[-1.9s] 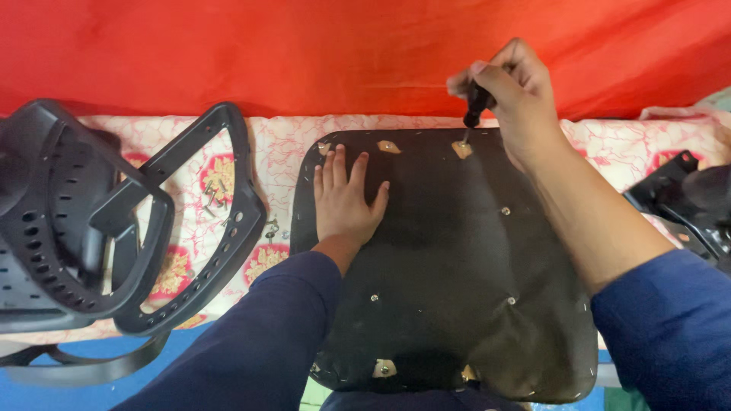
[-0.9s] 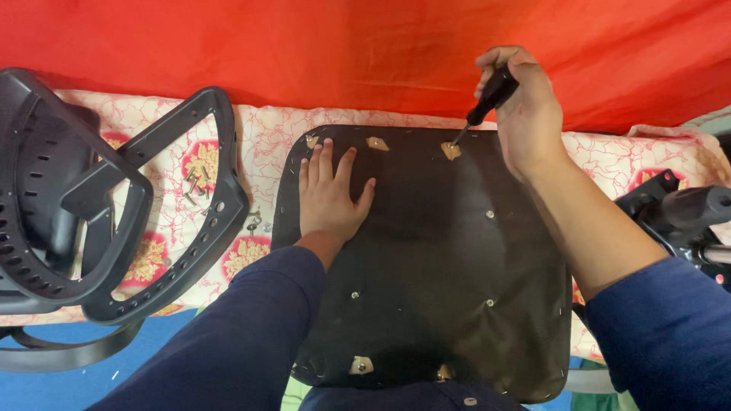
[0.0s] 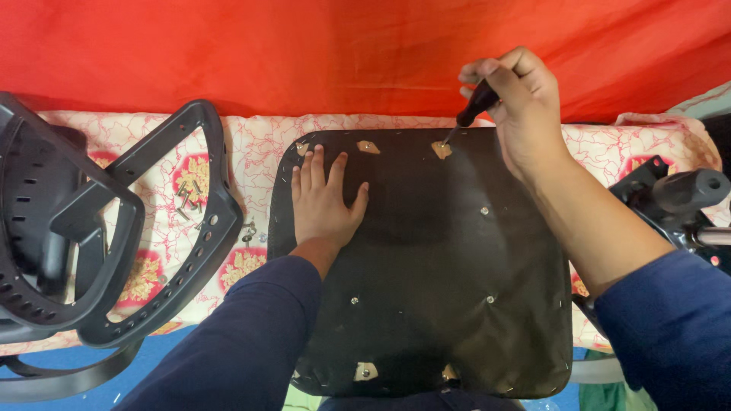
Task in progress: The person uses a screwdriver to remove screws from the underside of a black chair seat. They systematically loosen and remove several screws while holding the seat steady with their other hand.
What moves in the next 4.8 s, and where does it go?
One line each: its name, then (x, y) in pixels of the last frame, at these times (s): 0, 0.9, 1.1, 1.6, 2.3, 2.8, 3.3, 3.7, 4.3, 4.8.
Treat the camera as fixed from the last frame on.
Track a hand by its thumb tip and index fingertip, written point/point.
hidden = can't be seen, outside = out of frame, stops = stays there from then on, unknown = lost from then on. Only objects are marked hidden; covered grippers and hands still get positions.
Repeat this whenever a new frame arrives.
right hand: (494, 68)/(493, 80) (471, 63)/(483, 78) (469, 65)/(480, 82) (476, 64)/(468, 72) (517, 57)/(489, 74) (481, 57)/(485, 73) (490, 55)/(462, 71) (471, 54)/(484, 60) (490, 58)/(483, 69) (470, 44)/(467, 64)

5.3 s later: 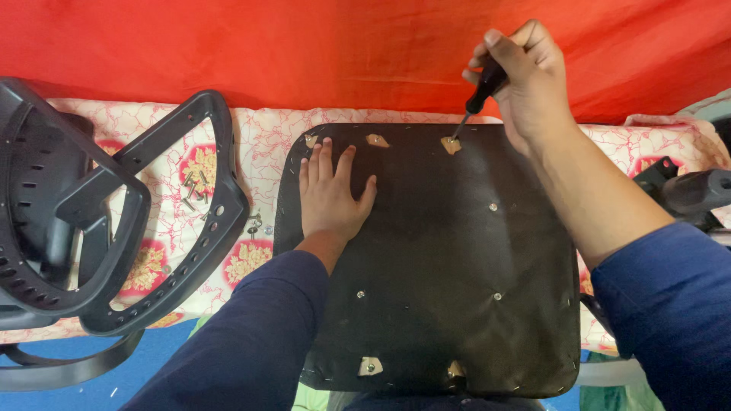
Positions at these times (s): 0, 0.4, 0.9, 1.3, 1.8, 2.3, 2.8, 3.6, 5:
black-handled screwdriver: (481, 95) (488, 93) (485, 101) (480, 97) (491, 98) (483, 100) (464, 107) (477, 102) (493, 99)
small metal screw: (452, 140) (452, 141) (452, 140) (449, 141) (447, 141) (438, 139) (426, 139) (437, 138) (447, 135)
right hand: (496, 36)/(508, 53) (522, 21)/(503, 43) (496, 47)/(522, 61) (512, 42)/(482, 47) (512, 38)/(527, 49) (521, 50)/(507, 62) (491, 50)/(497, 76) (518, 52)/(499, 70) (512, 59)/(528, 63)

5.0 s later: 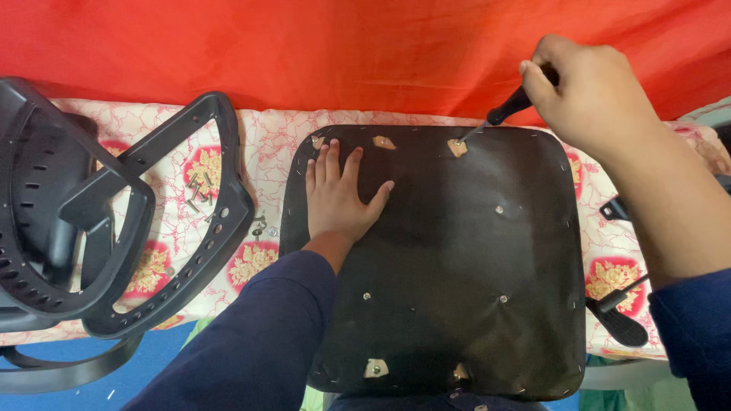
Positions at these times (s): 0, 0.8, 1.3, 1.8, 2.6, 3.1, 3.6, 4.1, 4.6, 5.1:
black-handled screwdriver: (507, 108) (493, 117) (489, 116) (494, 115) (495, 125) (513, 135) (499, 120) (485, 114) (492, 123) (482, 122)
right hand: (528, 71)/(541, 76) (493, 112)/(525, 83) (490, 98)/(508, 100) (501, 114)/(525, 105) (497, 127)/(517, 125) (524, 152)/(529, 134) (513, 135)/(521, 102) (492, 127)/(509, 103) (499, 139)/(513, 113) (494, 133)/(493, 123)

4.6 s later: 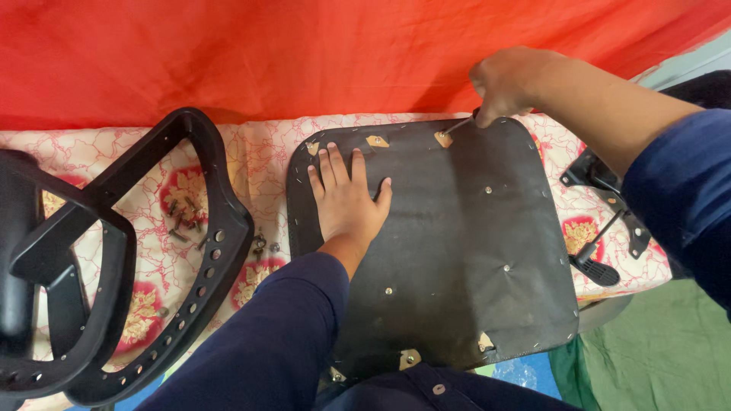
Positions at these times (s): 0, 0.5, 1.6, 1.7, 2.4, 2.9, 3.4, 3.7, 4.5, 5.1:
black-handled screwdriver: (479, 112) (473, 112) (473, 108) (474, 110) (464, 109) (464, 106) (474, 107) (469, 107) (463, 106) (487, 114)
right hand: (488, 125)/(495, 101) (486, 120)/(483, 112) (488, 108)/(476, 104) (493, 110)/(477, 109) (478, 115)/(487, 98) (476, 112)/(477, 98) (474, 108)/(491, 93) (477, 118)/(483, 86) (473, 108)/(483, 94) (501, 127)/(513, 115)

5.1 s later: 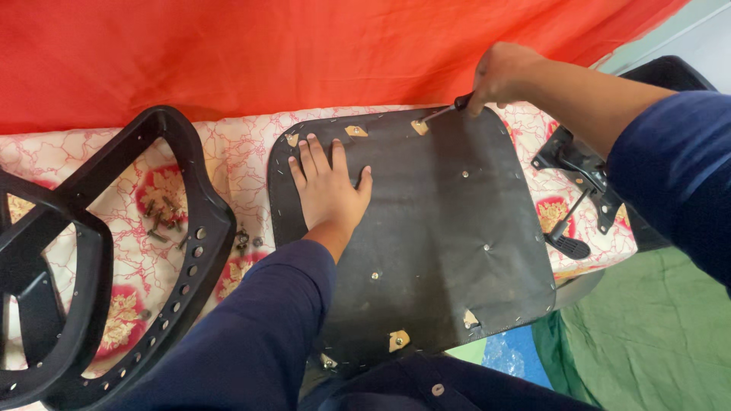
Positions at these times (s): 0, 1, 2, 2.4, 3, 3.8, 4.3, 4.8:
black-handled screwdriver: (463, 102) (446, 94) (468, 87) (464, 89) (459, 81) (451, 86) (475, 75) (464, 85)
small metal screw: (421, 121) (423, 121) (439, 123) stops
right hand: (477, 113)/(487, 101) (449, 104)/(462, 87) (452, 27)/(440, 44) outside/(472, 45) (475, 34)/(452, 40) (449, 23)/(441, 49) (509, 23)/(484, 35) (476, 37)/(481, 57)

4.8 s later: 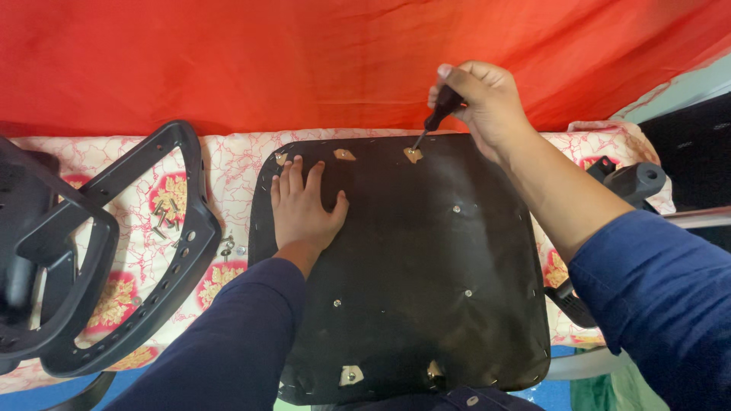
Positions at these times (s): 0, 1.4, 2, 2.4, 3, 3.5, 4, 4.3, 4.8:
black-handled screwdriver: (437, 114) (430, 112) (416, 114) (425, 109) (419, 109) (440, 106) (445, 105) (451, 114) (440, 104)
right hand: (448, 69)/(454, 88) (431, 55)/(436, 75) (409, 70)/(422, 79) (436, 46)/(417, 74) (411, 55)/(434, 71) (459, 51)/(427, 56) (479, 54)/(462, 67) (468, 67)/(476, 74) (463, 48)/(445, 70)

